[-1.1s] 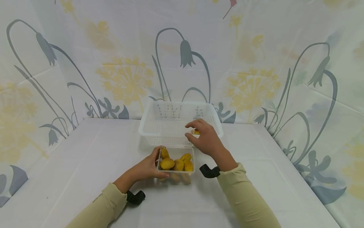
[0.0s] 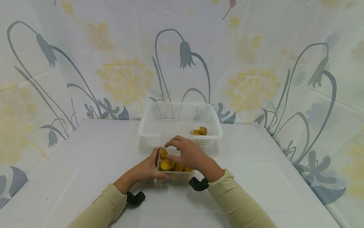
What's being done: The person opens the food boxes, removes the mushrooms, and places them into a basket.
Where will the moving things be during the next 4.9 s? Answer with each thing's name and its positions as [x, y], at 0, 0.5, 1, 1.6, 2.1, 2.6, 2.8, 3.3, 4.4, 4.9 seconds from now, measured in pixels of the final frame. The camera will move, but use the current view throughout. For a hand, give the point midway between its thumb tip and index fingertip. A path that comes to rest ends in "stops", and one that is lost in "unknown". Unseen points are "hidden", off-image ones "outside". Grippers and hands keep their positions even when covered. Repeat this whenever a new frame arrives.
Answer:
yellow mushroom: [167, 165] [167, 164] [167, 163] [168, 163] [170, 161] [173, 161] [176, 158] [182, 146] [197, 118] [202, 114]
right hand: [167, 152] [164, 162] [163, 166] [165, 166] [170, 162] [175, 158] [178, 154] [186, 144] [205, 121] [209, 117]

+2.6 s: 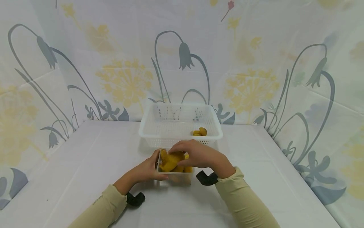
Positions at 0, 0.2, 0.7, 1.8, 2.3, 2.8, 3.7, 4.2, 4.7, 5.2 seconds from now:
yellow mushroom: [172, 161] [175, 158] [182, 147] [197, 118] [202, 115] [201, 116] [196, 126] [188, 126] stops
right hand: [175, 159] [178, 155] [185, 145] [204, 122] [208, 118] [206, 119] [201, 127] [201, 130] [198, 131] [195, 130]

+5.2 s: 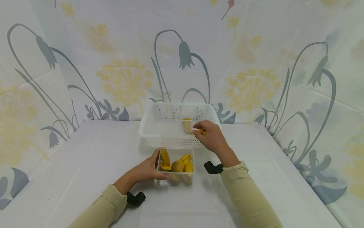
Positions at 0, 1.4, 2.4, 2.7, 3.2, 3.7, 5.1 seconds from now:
yellow mushroom: [177, 167] [177, 167] [177, 167] [177, 167] [177, 166] [177, 164] [184, 149]
right hand: [195, 130] [178, 152] [176, 165] [176, 167] [176, 168] [176, 166] [185, 147]

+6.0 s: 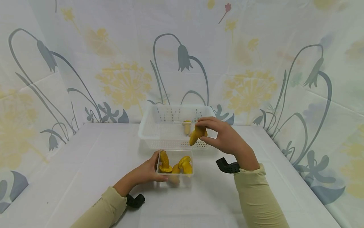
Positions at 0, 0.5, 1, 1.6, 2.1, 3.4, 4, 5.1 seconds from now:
yellow mushroom: [197, 134] [203, 128] [203, 127] [203, 127] [201, 130] [202, 133] stops
right hand: [200, 133] [205, 127] [206, 124] [203, 127] [200, 130] [199, 131] [195, 131] [181, 145]

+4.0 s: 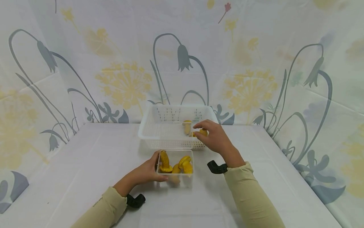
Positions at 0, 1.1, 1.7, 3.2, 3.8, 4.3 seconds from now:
right hand: [196, 131] [182, 145] [178, 154] [179, 166] stops

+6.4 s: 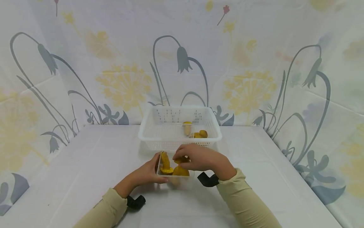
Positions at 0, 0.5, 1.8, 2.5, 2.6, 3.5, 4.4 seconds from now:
yellow mushroom: [183, 165] [185, 153] [202, 126] [203, 124] [202, 124] [194, 131] [194, 133]
right hand: [179, 163] [183, 148] [208, 121] [207, 120] [206, 121] [196, 130] [194, 133]

